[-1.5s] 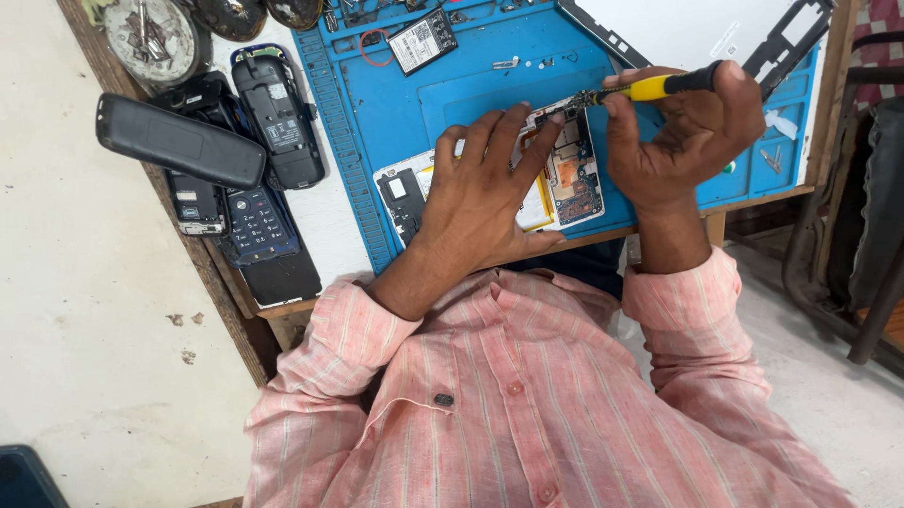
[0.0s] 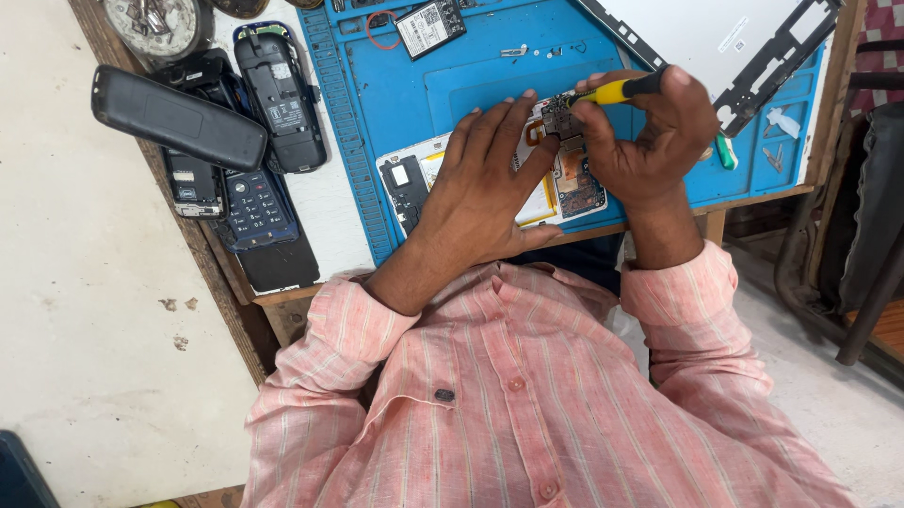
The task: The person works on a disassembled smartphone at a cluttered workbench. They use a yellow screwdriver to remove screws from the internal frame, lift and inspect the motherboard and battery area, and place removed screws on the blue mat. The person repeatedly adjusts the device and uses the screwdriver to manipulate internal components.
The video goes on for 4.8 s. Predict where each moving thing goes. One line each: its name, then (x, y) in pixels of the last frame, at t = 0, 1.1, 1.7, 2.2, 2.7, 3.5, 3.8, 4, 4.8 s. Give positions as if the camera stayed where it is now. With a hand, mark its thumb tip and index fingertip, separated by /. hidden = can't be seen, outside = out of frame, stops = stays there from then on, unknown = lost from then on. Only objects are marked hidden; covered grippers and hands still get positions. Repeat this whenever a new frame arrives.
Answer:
yellow and black screwdriver: (612, 93) (663, 106) (636, 124) (669, 120) (713, 108) (671, 152) (657, 160) (640, 165) (663, 156)
opened white smartphone with exposed battery: (493, 171) (496, 169) (493, 165) (495, 163) (489, 161) (490, 157) (489, 157) (488, 160) (486, 150)
left hand: (556, 234)/(549, 140) (541, 241)/(542, 126) (544, 244)/(546, 116) (543, 239)/(550, 131) (548, 235)/(566, 126) (551, 225)/(567, 120) (550, 226)/(566, 120) (549, 228)/(567, 123) (541, 227)/(558, 120)
right hand: (575, 107)/(667, 74) (624, 119)/(734, 88) (600, 133)/(695, 107) (636, 128)/(750, 105) (684, 114)/(809, 97) (640, 158)/(741, 149) (621, 166)/(716, 158) (606, 190)/(693, 166) (623, 163)/(716, 149)

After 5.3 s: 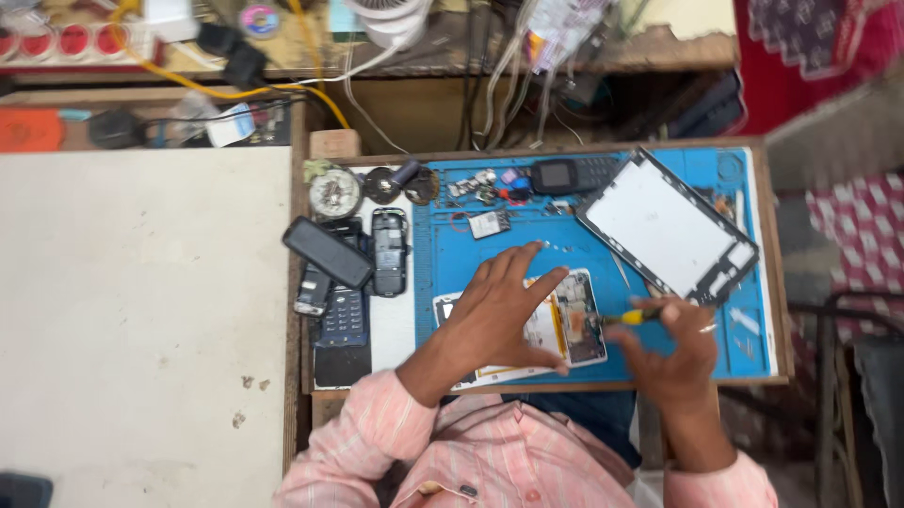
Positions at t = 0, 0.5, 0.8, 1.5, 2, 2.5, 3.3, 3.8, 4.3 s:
yellow and black screwdriver: (631, 316) (626, 323) (608, 344) (610, 333) (666, 302) (631, 223) (648, 226) (633, 247) (628, 254)
left hand: (555, 362)/(564, 270) (546, 292)/(543, 245) (537, 271)/(543, 248) (537, 265)/(540, 246) (538, 256)/(540, 240) (539, 260)/(545, 248) (554, 269)/(551, 250) (562, 262)/(558, 254) (560, 268)/(553, 260)
right hand: (607, 334)/(651, 319) (612, 337)/(654, 322) (611, 341)/(646, 330) (604, 344)/(642, 331) (647, 304)/(706, 289) (619, 228)/(671, 208) (640, 226)/(696, 215) (626, 248)/(681, 244) (622, 256)/(675, 250)

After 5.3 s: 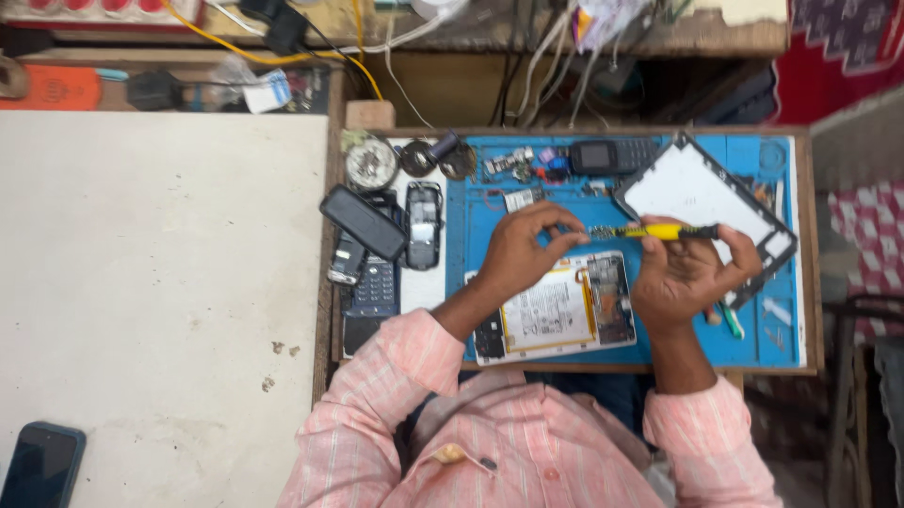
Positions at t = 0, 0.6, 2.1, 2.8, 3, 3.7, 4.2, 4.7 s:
yellow and black screwdriver: (658, 230) (662, 236) (664, 236) (658, 237) (654, 238) (653, 243) (711, 291) (655, 340)
left hand: (584, 239)/(580, 229) (587, 244)/(578, 233) (583, 246)/(576, 235) (582, 246)/(578, 237) (583, 247)/(579, 236) (584, 250)/(585, 240) (597, 285)/(602, 253) (602, 314)/(600, 268)
right hand: (654, 229)/(717, 224) (651, 242)/(721, 233) (652, 241)/(724, 232) (644, 244)/(714, 235) (640, 247)/(710, 238) (636, 255)/(703, 246) (694, 299)/(771, 300) (642, 346)/(693, 350)

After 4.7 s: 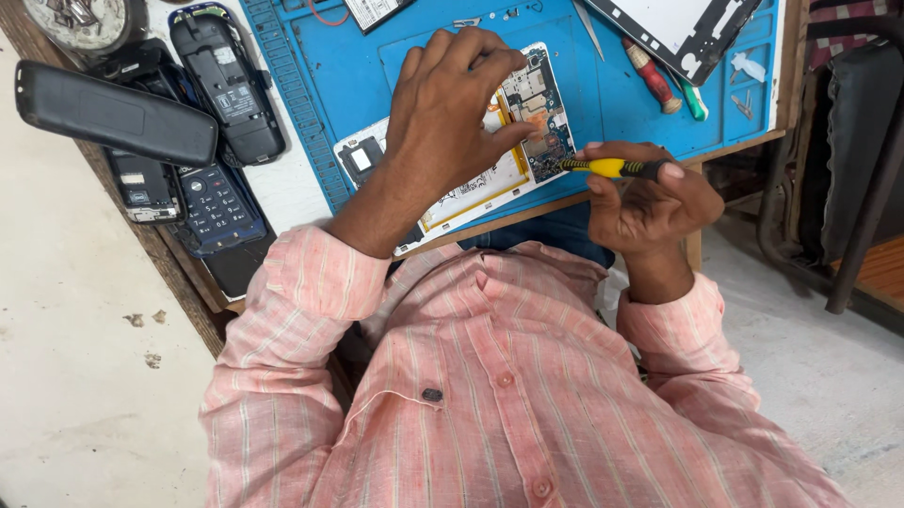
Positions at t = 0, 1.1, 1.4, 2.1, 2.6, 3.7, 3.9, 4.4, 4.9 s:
yellow and black screwdriver: (606, 167) (566, 154) (574, 155) (575, 151) (574, 152) (561, 171) (563, 170) (575, 174) (631, 13)
opened white smartphone with exposed battery: (456, 150) (457, 149) (456, 151) (454, 152) (453, 151) (451, 154) (450, 152) (453, 161) (459, 177)
left hand: (531, 135)/(519, 66) (533, 133)/(522, 61) (535, 130)/(519, 62) (537, 130)/(521, 64) (536, 130)/(521, 65) (536, 133)/(518, 66) (526, 126)/(519, 68) (489, 96)/(517, 63) (454, 65)/(474, 42)
right hand: (589, 175)/(660, 173) (551, 178)/(603, 135) (550, 191)/(615, 133) (543, 186)/(604, 140) (549, 190)/(607, 146) (548, 189)/(594, 153) (552, 189)/(602, 146) (556, 193)/(628, 156) (608, 29)/outside

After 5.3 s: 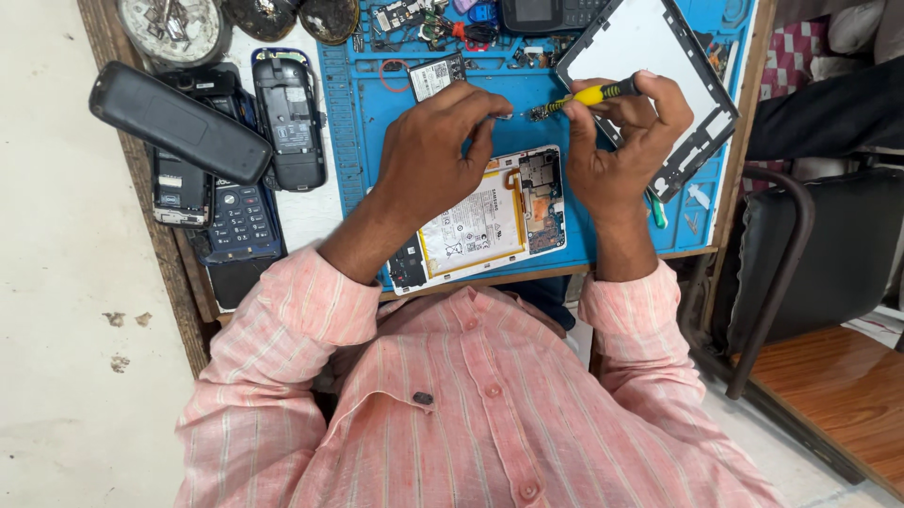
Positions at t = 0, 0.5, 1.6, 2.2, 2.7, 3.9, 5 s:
yellow and black screwdriver: (586, 97) (605, 96) (623, 129) (622, 127) (639, 155) (594, 240) (605, 240)
opened white smartphone with exposed battery: (470, 219) (470, 219) (470, 219) (470, 219) (451, 209) (434, 191) (431, 203)
left hand: (489, 123)/(507, 109) (523, 146)/(523, 116) (523, 131)/(520, 116) (527, 133)/(523, 116) (540, 185)/(548, 128) (488, 258)/(536, 167) (505, 213)/(522, 151)
right hand: (570, 99)/(640, 74) (633, 89)/(672, 58) (596, 139)/(670, 133) (583, 134)/(686, 124) (606, 164)/(680, 163) (567, 240)/(642, 249) (568, 251)/(652, 245)

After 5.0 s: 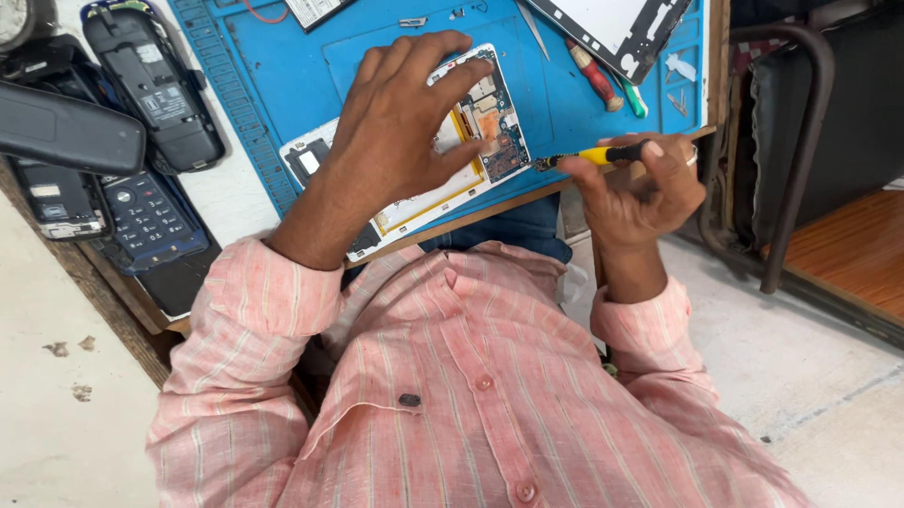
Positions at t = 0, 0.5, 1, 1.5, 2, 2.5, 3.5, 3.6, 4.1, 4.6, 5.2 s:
yellow and black screwdriver: (595, 155) (585, 141) (584, 136) (588, 121) (598, 118) (609, 58) (573, 103) (570, 103) (578, 88) (584, 82) (569, 86)
opened white smartphone with exposed battery: (407, 154) (400, 141) (398, 131) (390, 124) (370, 110) (391, 120) (400, 147) (400, 149) (388, 133) (383, 138) (378, 140)
left hand: (483, 148)/(485, 71) (462, 113)/(472, 43) (462, 106)/(472, 39) (472, 91)/(482, 23) (466, 85)/(474, 15) (478, 88)/(493, 27) (463, 134)/(464, 75) (465, 134)/(466, 75) (491, 137)/(502, 46) (493, 181)/(514, 57) (474, 213)/(516, 25)
right hand: (557, 176)/(648, 149) (549, 162)/(621, 133) (545, 152)/(612, 129) (554, 142)/(603, 117) (552, 139)/(627, 116) (580, 74)/(646, 56) (549, 108)/(637, 86) (546, 112)/(632, 89) (530, 116)/(616, 71) (534, 113)/(611, 74) (555, 99)/(577, 7)

